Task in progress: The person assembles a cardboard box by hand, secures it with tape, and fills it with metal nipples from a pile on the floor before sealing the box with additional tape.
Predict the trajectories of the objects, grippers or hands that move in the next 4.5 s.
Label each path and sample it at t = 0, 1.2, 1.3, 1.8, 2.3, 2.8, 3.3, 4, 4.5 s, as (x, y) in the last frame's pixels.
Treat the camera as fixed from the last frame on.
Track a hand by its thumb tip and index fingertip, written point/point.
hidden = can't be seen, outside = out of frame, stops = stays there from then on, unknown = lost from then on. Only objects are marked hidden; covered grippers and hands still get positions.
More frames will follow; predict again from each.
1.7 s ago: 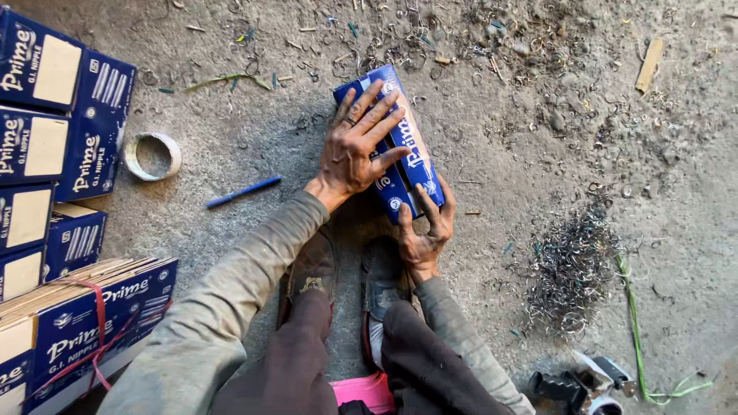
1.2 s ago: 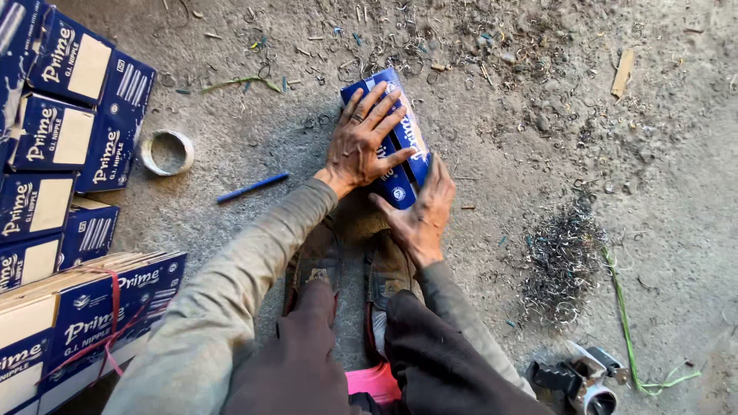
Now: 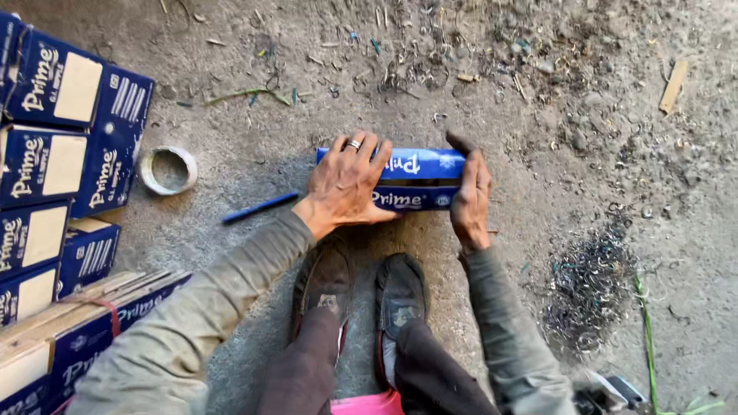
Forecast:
blue Prime cardboard box: (392, 180) (377, 181) (384, 180) stops
roll of clear tape: (168, 171) (168, 171) (168, 171) (175, 178) (405, 137) (468, 166) (470, 149) (463, 136) (469, 146)
left hand: (401, 220)/(393, 146) (428, 198)/(430, 174) (429, 197)/(432, 172) (433, 201)/(433, 178) (439, 196)/(437, 181) (443, 193)/(428, 175) (443, 194)/(450, 104) (439, 192)/(446, 104) (443, 195)/(456, 146)
right hand: (473, 157)/(450, 139) (361, 113)/(370, 105) (233, 125)/(258, 125) (173, 179)/(203, 171) (408, 168)/(432, 132) (484, 141)/(497, 133) (496, 105)/(470, 136) (488, 135)/(475, 138) (487, 135)/(474, 147)

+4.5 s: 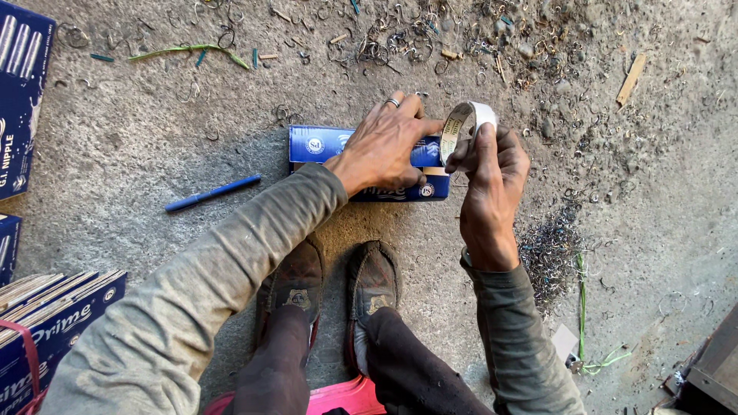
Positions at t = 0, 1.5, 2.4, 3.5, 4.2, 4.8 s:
roll of clear tape: (468, 136) (452, 227) (428, 228) (446, 242) (437, 238) (427, 237)
left hand: (426, 183)/(442, 131) (424, 209)/(458, 149) (436, 213)/(453, 136) (427, 230)/(419, 216) (429, 229)/(422, 227) (427, 214)/(422, 208)
right hand: (488, 125)/(471, 137) (449, 228)/(437, 238) (422, 211)/(411, 219) (422, 238)/(413, 230) (454, 194)/(465, 188) (452, 242)/(453, 243)

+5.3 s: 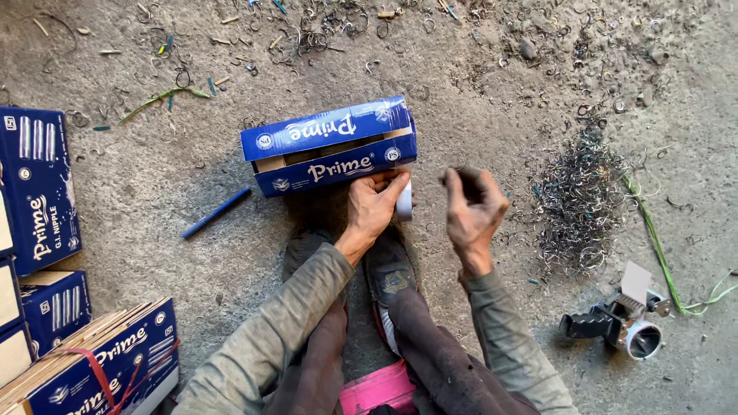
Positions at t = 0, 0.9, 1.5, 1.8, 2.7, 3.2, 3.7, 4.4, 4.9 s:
roll of clear tape: (402, 199) (387, 226) (285, 208) (263, 183) (265, 192) (273, 211) (288, 216) (298, 221) (298, 218)
left hand: (409, 175)/(406, 174) (395, 201)/(396, 196) (268, 119)/(267, 114) (268, 102)/(269, 102) (251, 176)/(251, 152) (264, 187)/(256, 150) (259, 186)/(249, 152) (296, 208)/(297, 209) (296, 204)/(303, 197)
right hand: (446, 168)/(448, 165) (408, 168)/(436, 135) (283, 218)/(280, 245) (263, 189)/(251, 205) (268, 196)/(255, 212) (275, 212)/(268, 231) (286, 214)/(281, 231) (296, 218)/(293, 232) (426, 153)/(452, 143)

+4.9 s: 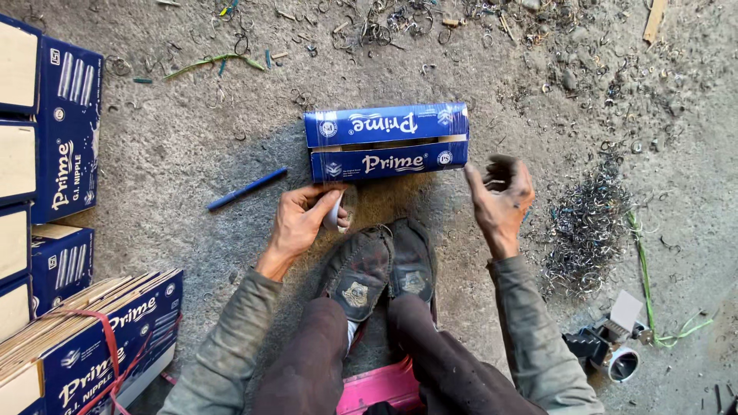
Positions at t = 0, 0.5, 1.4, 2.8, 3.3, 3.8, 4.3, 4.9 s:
roll of clear tape: (337, 209) (336, 213) (333, 213) (388, 201) (395, 191) (385, 192) (397, 179) (392, 173)
left hand: (338, 195)/(344, 189) (339, 195)/(343, 191) (339, 195)/(343, 192) (386, 100)/(389, 105) (330, 61)/(332, 61) (382, 140)/(372, 156) (393, 101)/(386, 106) (390, 98)/(389, 114)
right hand: (467, 166)/(493, 160) (440, 188)/(439, 195) (386, 213)/(391, 200) (387, 210)/(367, 237) (396, 199)/(378, 221) (388, 198)/(374, 231) (401, 180)/(383, 205) (395, 178)/(375, 200)

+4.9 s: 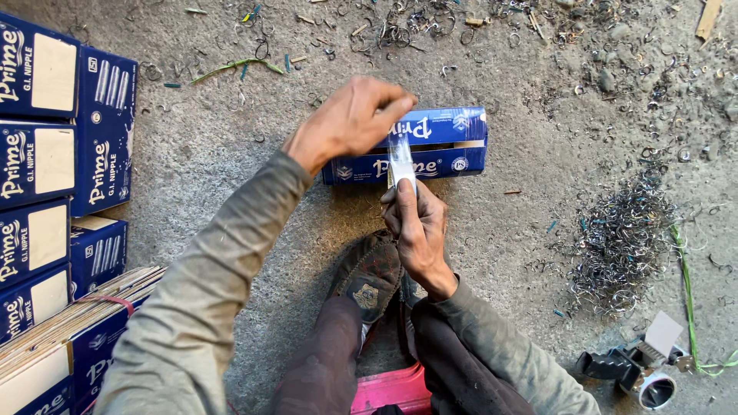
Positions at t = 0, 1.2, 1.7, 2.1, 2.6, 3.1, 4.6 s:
roll of clear tape: (401, 178) (392, 198) (392, 206) (396, 218) (381, 221) (394, 217) (348, 228)
left hand: (402, 101)/(402, 117) (378, 181)/(399, 107) (394, 200)/(382, 188) (404, 198)/(407, 188) (399, 191)/(403, 198) (405, 192)/(410, 189) (353, 201)/(359, 200)
right hand: (404, 184)/(383, 204) (390, 188)/(377, 205) (403, 203)/(391, 214) (425, 207)/(406, 212) (396, 224)/(413, 228) (456, 206)/(452, 204) (404, 171)/(393, 101)

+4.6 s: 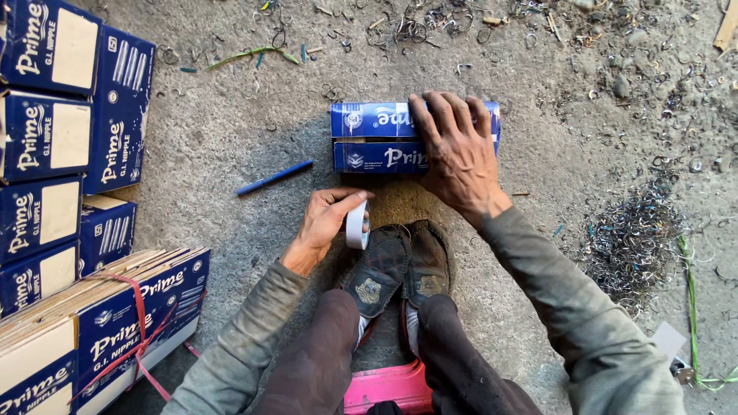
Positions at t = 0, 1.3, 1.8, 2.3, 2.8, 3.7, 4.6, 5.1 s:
blue Prime cardboard box: (414, 137) (410, 126) (410, 126) (402, 128) (406, 126) (413, 135) (411, 130) (390, 78)
roll of clear tape: (357, 224) (437, 178) (430, 149) (432, 148) (426, 154) (466, 229) (465, 221) (443, 180)
left hand: (365, 197)/(370, 196) (363, 42)/(368, 43) (365, 41)/(372, 49) (371, 57)/(362, 56) (421, 27)/(389, 70) (410, 30)/(382, 65) (423, 205)/(478, 136) (376, 134)/(460, 103)
right hand: (418, 169)/(412, 97) (435, 176)/(446, 207) (433, 145)/(425, 178) (436, 145)/(430, 179) (431, 158)/(433, 190) (465, 227)/(462, 256) (456, 206)/(471, 236) (441, 169)/(435, 192)

